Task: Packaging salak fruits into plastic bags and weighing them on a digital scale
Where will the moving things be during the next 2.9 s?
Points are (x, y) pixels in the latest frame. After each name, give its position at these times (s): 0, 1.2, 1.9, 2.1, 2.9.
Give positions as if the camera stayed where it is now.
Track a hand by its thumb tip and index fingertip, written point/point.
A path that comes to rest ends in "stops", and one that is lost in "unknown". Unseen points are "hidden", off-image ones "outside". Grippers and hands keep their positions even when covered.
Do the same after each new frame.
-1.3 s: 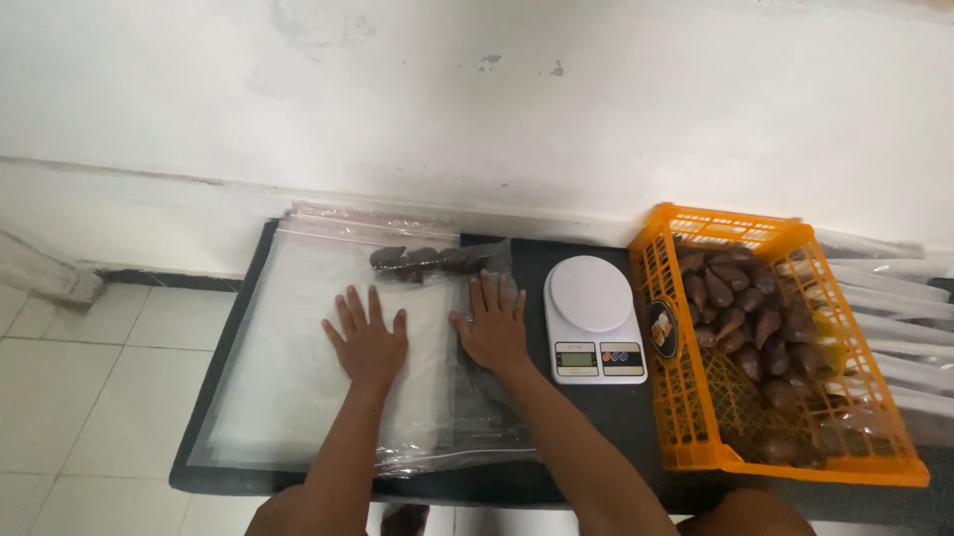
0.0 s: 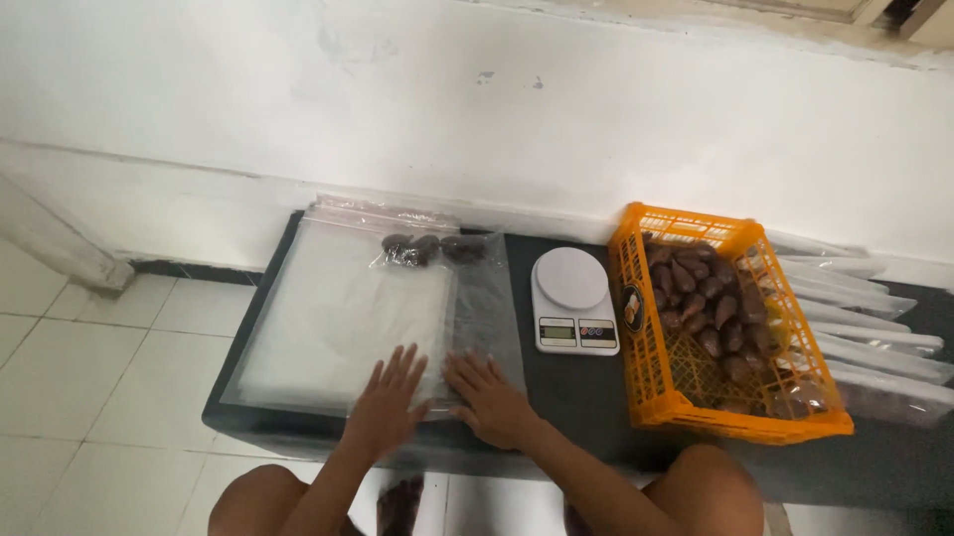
left hand: (430, 401)/(425, 356) (392, 411)/(387, 405) (406, 405)/(406, 392) (423, 407)/(429, 394) (367, 415)/(385, 400)
right hand: (450, 410)/(442, 368) (511, 402)/(517, 400) (512, 394)/(518, 391) (501, 400)/(491, 396) (520, 409)/(502, 396)

